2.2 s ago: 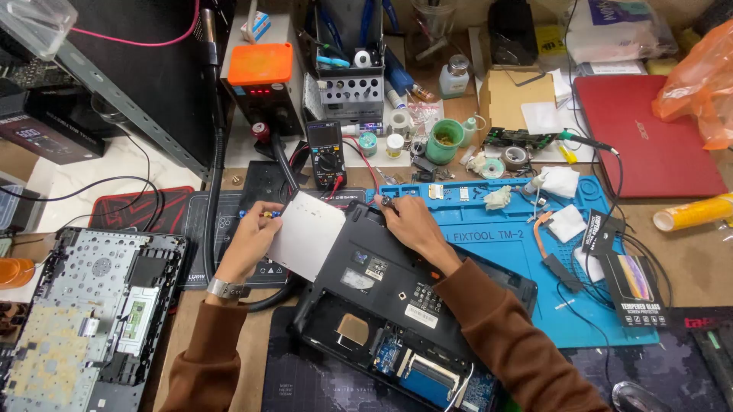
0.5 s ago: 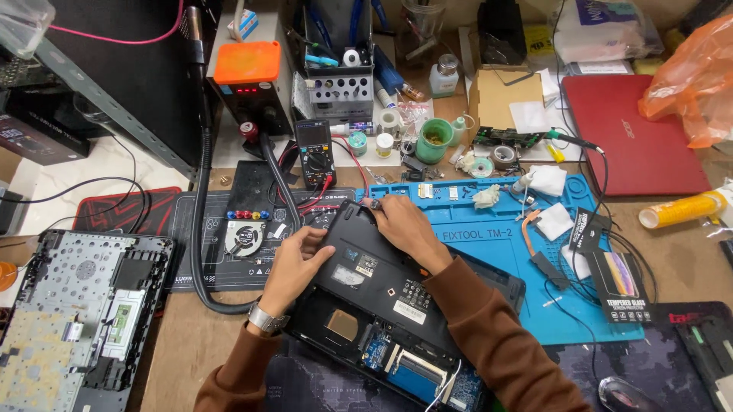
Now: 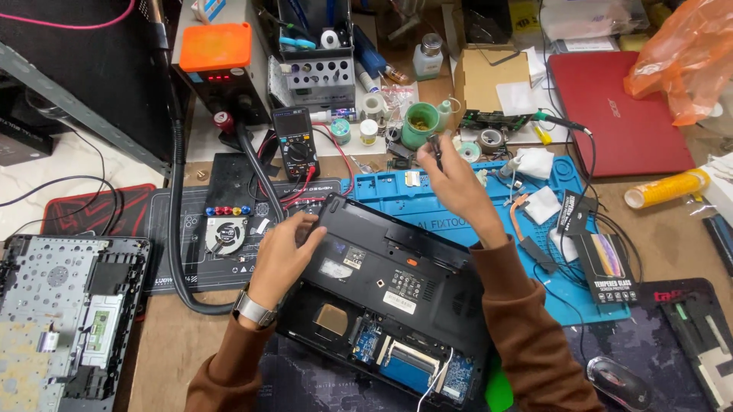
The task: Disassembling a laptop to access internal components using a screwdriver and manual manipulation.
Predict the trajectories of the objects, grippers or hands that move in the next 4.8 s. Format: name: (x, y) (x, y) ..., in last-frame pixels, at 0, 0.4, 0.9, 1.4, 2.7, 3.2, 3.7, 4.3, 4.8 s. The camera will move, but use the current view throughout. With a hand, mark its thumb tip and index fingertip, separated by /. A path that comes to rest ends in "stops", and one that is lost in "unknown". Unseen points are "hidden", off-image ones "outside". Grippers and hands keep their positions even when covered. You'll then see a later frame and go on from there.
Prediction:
precision screwdriver: (436, 152) (412, 158) (419, 164) (419, 164) (419, 191) (385, 271) (388, 282) stops
left hand: (324, 229)/(317, 221) (365, 188)/(364, 187) (367, 186)/(363, 185) (371, 196)/(373, 189) (373, 211)/(357, 225) (363, 268)/(370, 256) stops
right hand: (422, 152)/(422, 158) (403, 167)/(400, 150) (407, 174)/(407, 158) (416, 164)/(419, 151) (413, 197)/(437, 166) (383, 282)/(389, 262) (378, 294)/(391, 279) (383, 292)/(390, 283) (386, 288)/(387, 284)

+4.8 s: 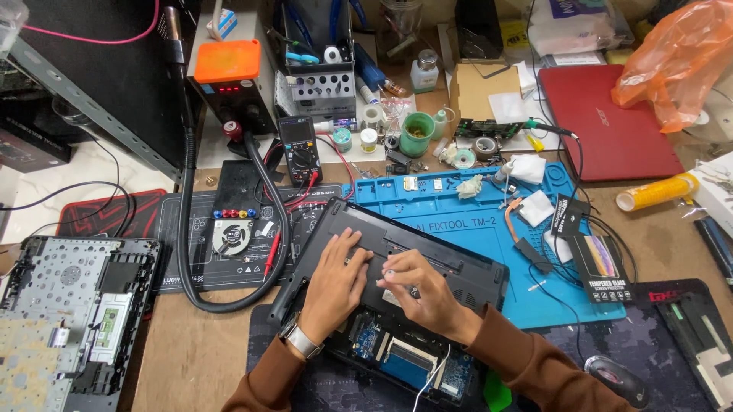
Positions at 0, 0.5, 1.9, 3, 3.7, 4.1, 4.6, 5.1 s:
black laptop with open underside: (387, 295) (388, 297) (397, 301) (372, 257) (392, 261) (419, 299) (426, 321) (423, 319)
precision screwdriver: (386, 272) (383, 274) (515, 262) (498, 318) (538, 225) (496, 188) (413, 200) (414, 203)
left hand: (366, 265)/(370, 257) (366, 265)/(370, 255) (426, 237)/(422, 233) (375, 183)/(374, 188) (317, 217)/(323, 213) (342, 304)/(338, 310) (366, 363)/(359, 345) (358, 354)/(347, 382)
right hand: (383, 283)/(384, 277) (381, 278)/(379, 273) (494, 267)/(502, 248) (478, 332)/(469, 314) (515, 228)/(510, 204) (477, 191)/(468, 178) (394, 209)/(392, 208) (399, 208)/(397, 209)

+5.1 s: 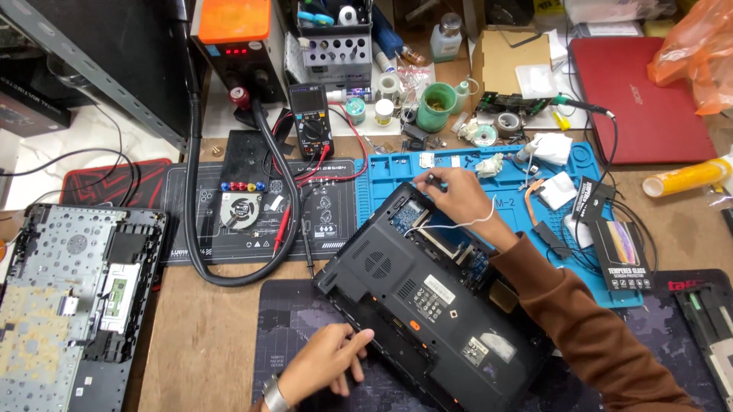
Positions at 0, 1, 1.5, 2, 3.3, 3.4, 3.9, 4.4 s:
precision screwdriver: (434, 181) (444, 176) (443, 173) (441, 156) (433, 161) (430, 158) (423, 159) (413, 168)
left hand: (372, 332)/(361, 359) (367, 167)/(376, 154) (370, 166)/(374, 156) (384, 170)/(381, 166) (399, 179)/(398, 170) (399, 180)/(399, 171) (403, 200)/(402, 181) (402, 199)/(400, 183)
right hand: (418, 186)/(416, 186) (429, 178)/(422, 163) (430, 178)/(423, 162) (434, 159)/(438, 147) (428, 163)/(435, 155) (424, 161)/(426, 148) (423, 164)/(436, 140) (404, 173)/(421, 152)

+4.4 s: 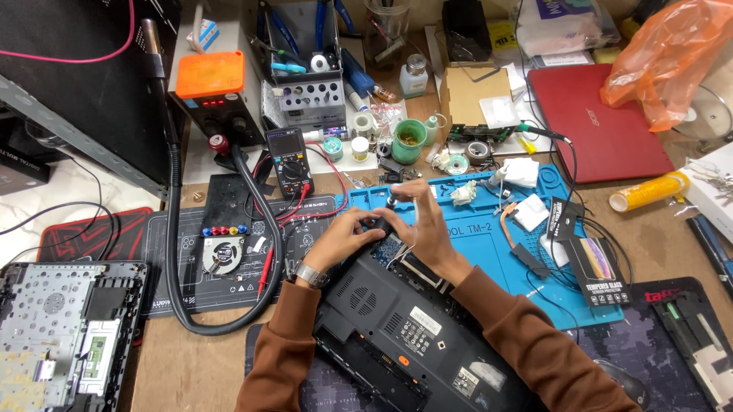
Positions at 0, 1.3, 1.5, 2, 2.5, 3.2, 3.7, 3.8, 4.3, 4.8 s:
right hand: (381, 210)/(395, 189) (391, 200)/(404, 187) (395, 197)/(394, 187) (391, 199)/(399, 189) (393, 200)/(398, 190) (392, 198)/(395, 192) (384, 207)/(387, 199) (381, 210)/(386, 194) (376, 215)/(371, 191) (376, 215)/(374, 191)

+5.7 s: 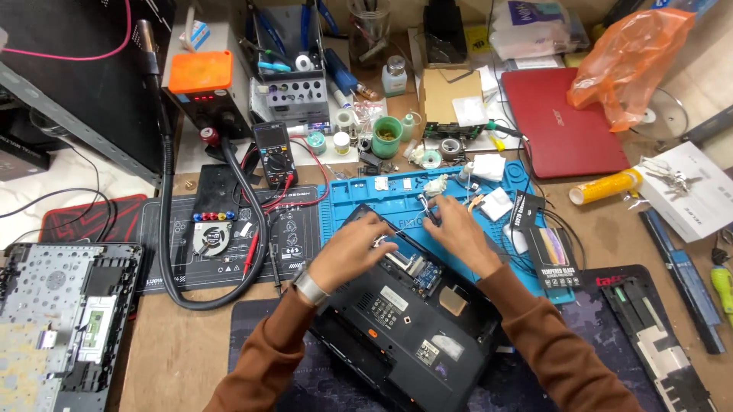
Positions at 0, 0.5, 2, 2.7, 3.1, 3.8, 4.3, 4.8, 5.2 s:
black and silver laptop cover panel: (651, 347) (651, 347) (687, 351) (609, 282) (521, 239) (470, 225) stops
left hand: (397, 247)/(393, 237) (429, 259)/(426, 255) (611, 312)/(610, 306) (537, 252)/(557, 226) (453, 220)/(467, 189) (376, 243)/(385, 234) (375, 258)/(383, 242) stops
right hand: (424, 223)/(428, 211) (421, 226)/(428, 205) (632, 334)/(650, 304) (561, 281)/(562, 245) (483, 241)/(484, 208) (432, 214)/(444, 191) (453, 213)/(445, 204) (396, 252)/(390, 237) (397, 248)/(402, 245)

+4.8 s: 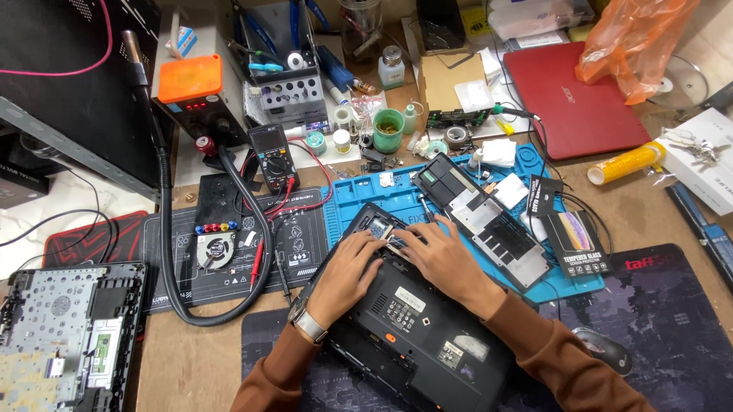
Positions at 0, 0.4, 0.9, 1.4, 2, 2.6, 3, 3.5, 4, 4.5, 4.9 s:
left hand: (381, 260)/(387, 241) (380, 261)/(385, 244) (376, 259)/(371, 246) (379, 259)/(375, 252) (377, 260)/(376, 250) (377, 260)/(376, 250) (373, 259)/(372, 252) (370, 259)/(373, 247) (371, 264)/(381, 249) stops
right hand: (403, 250)/(395, 234) (404, 246)/(409, 242) (393, 240)/(393, 235) (389, 241)/(388, 236) (381, 245)/(385, 242) (382, 246)/(385, 242) (375, 245)/(382, 245) (395, 244)/(394, 238) (400, 256)/(403, 257) (392, 258)/(393, 256) (397, 256)/(399, 256)

